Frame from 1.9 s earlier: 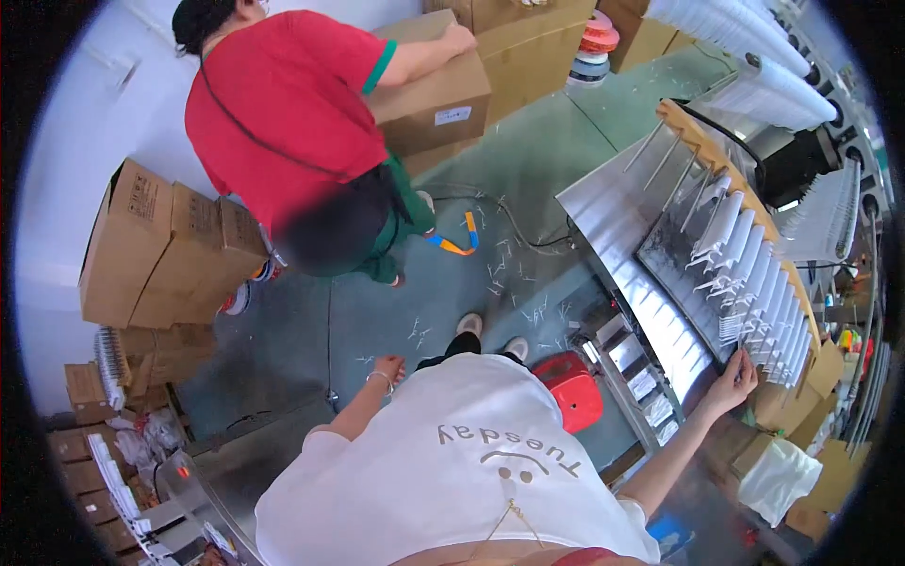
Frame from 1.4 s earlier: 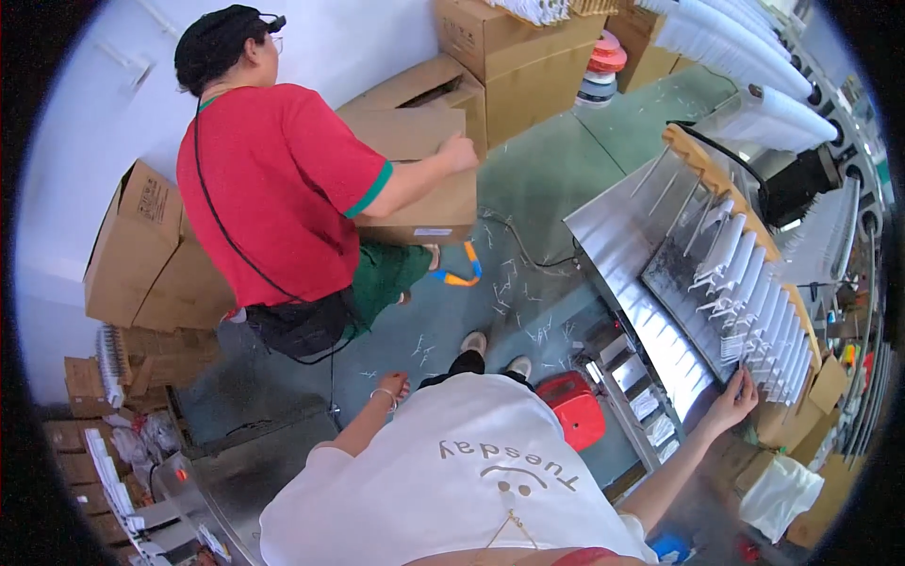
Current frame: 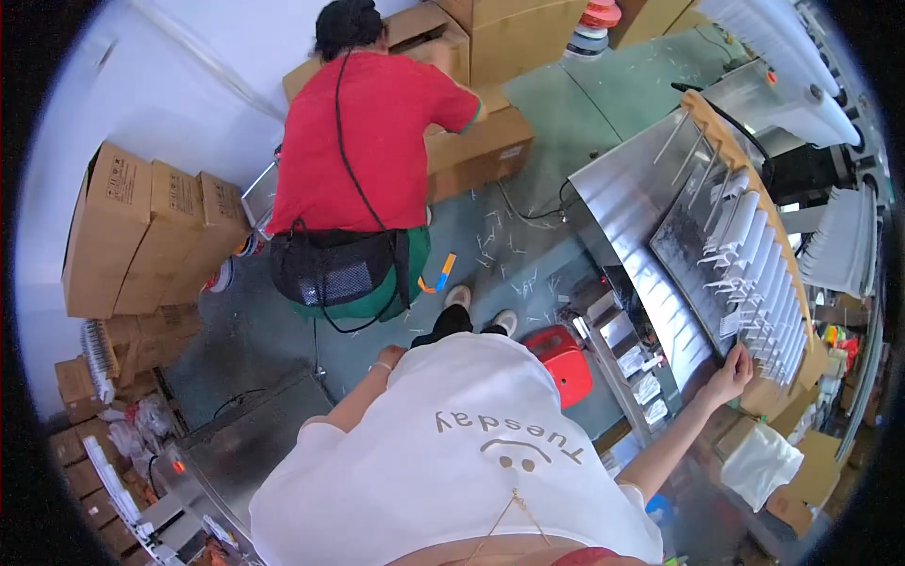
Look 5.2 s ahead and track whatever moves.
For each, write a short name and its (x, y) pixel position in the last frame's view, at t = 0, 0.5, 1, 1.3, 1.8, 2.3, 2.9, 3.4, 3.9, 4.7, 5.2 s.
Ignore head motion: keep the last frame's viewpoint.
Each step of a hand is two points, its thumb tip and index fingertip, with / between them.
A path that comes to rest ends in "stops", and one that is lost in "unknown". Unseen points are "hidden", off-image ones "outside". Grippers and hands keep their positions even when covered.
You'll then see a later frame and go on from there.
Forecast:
long metal rod: (741, 317) (738, 320) (734, 321) (733, 323) (741, 323) (721, 330) (694, 338) (693, 412) (631, 378) (619, 389) (658, 415)
left hand: (408, 351)/(405, 351) (403, 347)/(400, 347) (399, 345)/(395, 346) (402, 342)/(398, 345) (415, 335)/(417, 341) (502, 296)/(500, 297) (636, 348)/(628, 360) (606, 374)/(604, 365) (641, 437)/(698, 411) (688, 443)/(703, 439) (705, 381)/(729, 351)
right hand: (738, 349)/(739, 348) (737, 349)/(739, 349) (735, 351)/(736, 350) (736, 353)/(736, 354) (738, 349)/(740, 348) (736, 349)/(735, 349) (712, 400)/(710, 400) (684, 427)/(683, 427) (687, 434)/(685, 430) (682, 452)/(697, 458) (562, 466)/(586, 460)

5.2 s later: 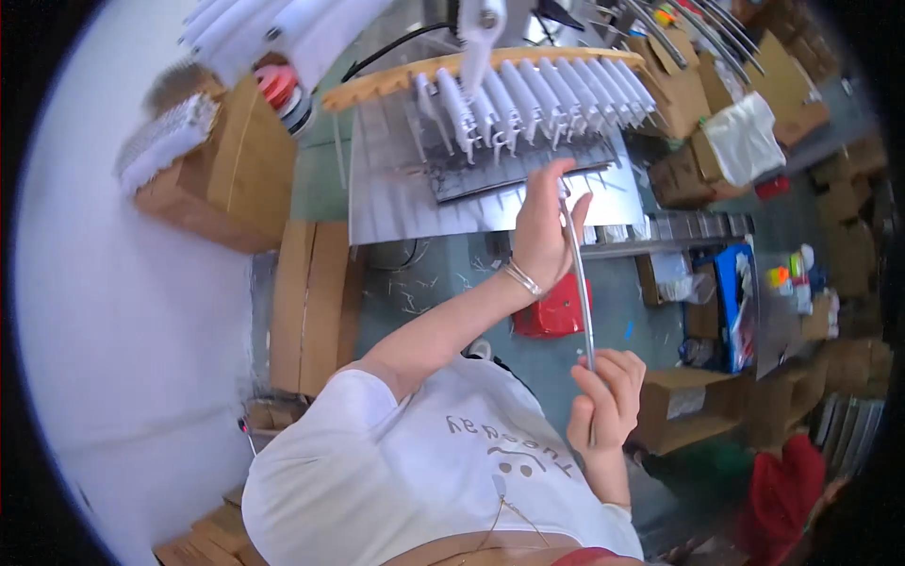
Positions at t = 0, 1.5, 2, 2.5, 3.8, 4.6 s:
long metal rod: (581, 280) (533, 237) (529, 233) (526, 239) (560, 215) (600, 356)
bunch of white floss picks: hidden hidden hidden (490, 139) (547, 217) (596, 359)
left hand: (588, 205)/(571, 167) (430, 103)/(442, 94) (440, 91)/(453, 89) (452, 121)/(463, 119) (485, 136)/(490, 131) (644, 262)/(644, 275)
right hand: (562, 401)/(577, 372) (564, 397)/(552, 382) (574, 394)/(555, 381) (553, 336)/(540, 329) (620, 321)/(618, 309) (546, 450)/(551, 443)

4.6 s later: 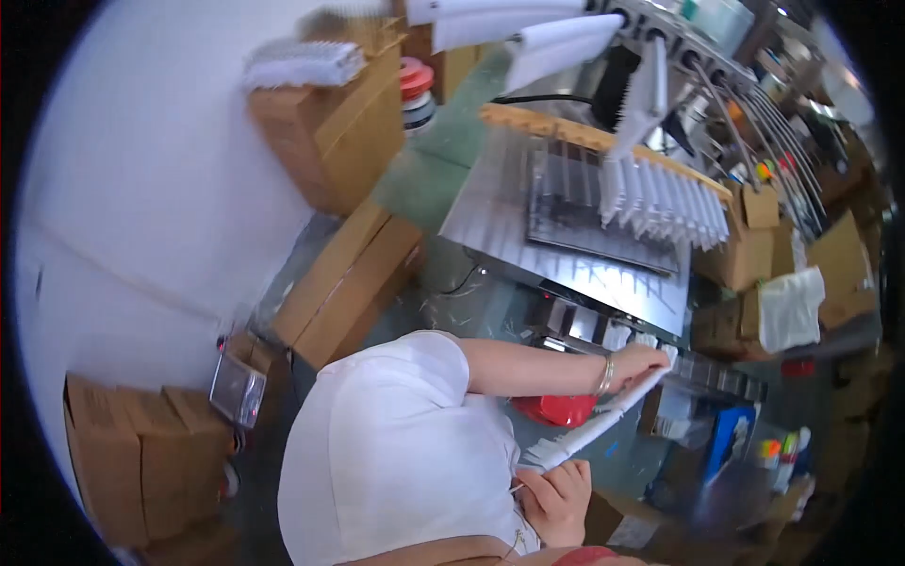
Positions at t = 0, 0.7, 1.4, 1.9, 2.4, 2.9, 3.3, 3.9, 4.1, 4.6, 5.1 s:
long metal rod: (601, 422) (562, 408) (654, 436) (722, 427) (753, 387) (787, 354) (806, 337) (810, 341) (788, 336) (808, 341) (787, 336)
bunch of white floss picks: (597, 423) (563, 409) (660, 443) (720, 434) (754, 390) (786, 358) (803, 344) (804, 345) (781, 341) (801, 345) (779, 341)
left hand: (665, 359)/(661, 371) (651, 337)/(653, 348) (578, 438)/(589, 428) (687, 442)/(693, 433) (725, 407)/(726, 401) (758, 342)/(759, 339) (784, 304)/(785, 297) (813, 308)/(812, 302) (817, 302)/(813, 295) (810, 310)/(811, 305) (816, 281)/(813, 287)
right hand: (522, 485)/(532, 477) (665, 343)/(649, 338) (712, 425)/(706, 423) (752, 405)/(749, 404) (773, 369)/(769, 368) (814, 367)/(810, 362) (829, 371)/(827, 365) (819, 383)/(817, 378) stops

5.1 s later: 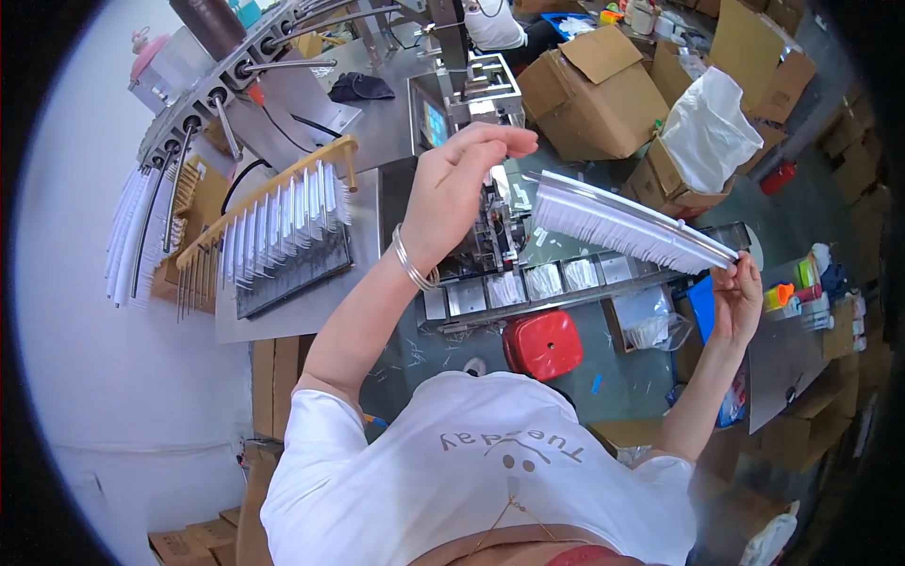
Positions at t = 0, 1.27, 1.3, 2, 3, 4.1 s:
long metal rod: (639, 212) (643, 255) (636, 251) (550, 202) (541, 176) (499, 3)
bunch of white floss picks: (626, 228) (651, 273) (647, 270) (535, 226) (491, 213) (496, 18)
left hand: (494, 138)/(525, 141) (658, 248)/(667, 236) (648, 232)/(657, 219) (413, 218)/(419, 202) (374, 170)/(377, 155) (354, 21)/(374, 12)
right hand: (749, 262)/(741, 253) (730, 293)/(721, 287) (730, 292)/(722, 285) (713, 210)/(703, 204) (746, 233)/(736, 217) (648, 36)/(642, 26)

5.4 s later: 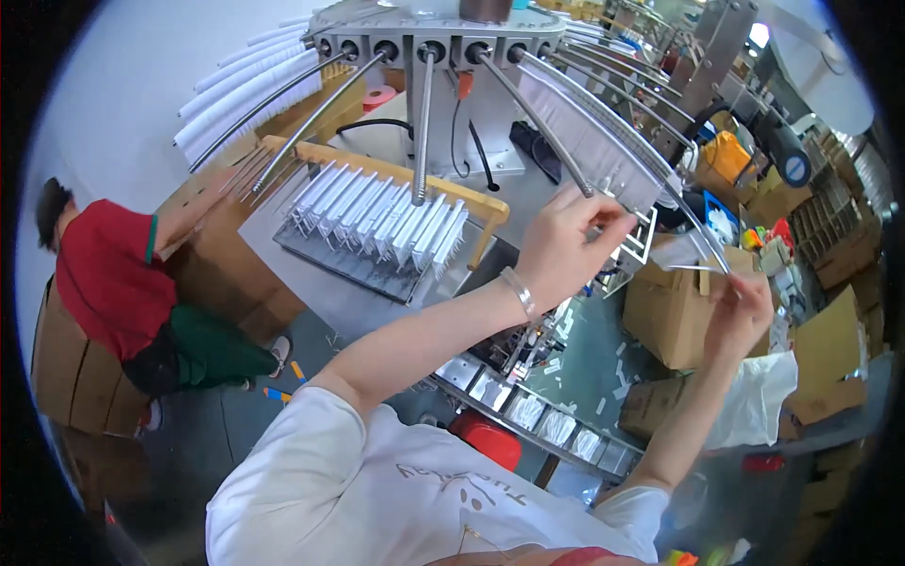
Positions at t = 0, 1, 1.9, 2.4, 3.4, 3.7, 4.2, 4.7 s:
long metal rod: (693, 219) (739, 289) (228, 401) (201, 344) (273, 285) (261, 286) (270, 283) (271, 279)
left hand: (625, 224)/(613, 218) (665, 386)/(635, 368) (236, 349)/(224, 302) (210, 277)/(206, 265) (296, 224)/(314, 218) (341, 177)/(357, 181) (315, 234)/(330, 235) (358, 180)/(374, 184)
right hand: (752, 284)/(733, 282) (768, 408)/(766, 386) (260, 304)/(282, 295) (204, 333)/(207, 288) (217, 381)/(231, 369) (200, 358)/(217, 357) (228, 338)/(236, 339) (226, 329)/(245, 335)

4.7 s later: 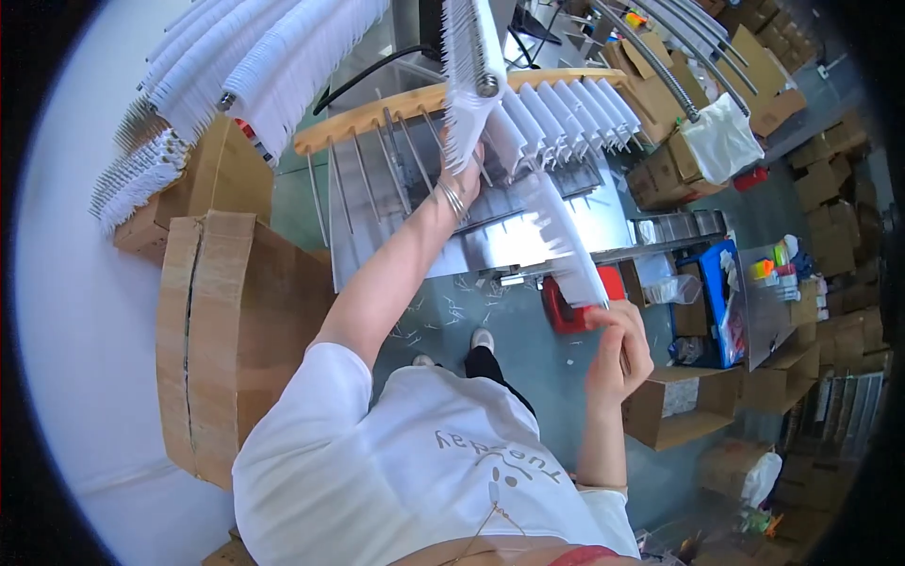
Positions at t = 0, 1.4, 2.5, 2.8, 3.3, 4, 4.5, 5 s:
long metal rod: (577, 243) (554, 401) (667, 301) (691, 306) (758, 202) (797, 152) (789, 123) (771, 104)
bunch of white floss picks: (561, 243) (559, 399) (669, 302) (692, 308) (751, 213) (792, 163) (783, 135) (764, 117)
left hand: (472, 111)/(483, 108) (638, 313)/(638, 321) (683, 394)/(666, 394) (677, 384)/(670, 380) (703, 184)/(706, 170) (751, 96)/(751, 88) (727, 63)/(737, 53) (717, 56)/(710, 34)
right hand: (613, 329)/(597, 322) (648, 311)/(631, 302) (662, 199)/(654, 208) (705, 223)/(702, 236) (814, 232)/(807, 221) (829, 220)/(827, 211) (825, 203)/(826, 189) (816, 181)/(817, 168)

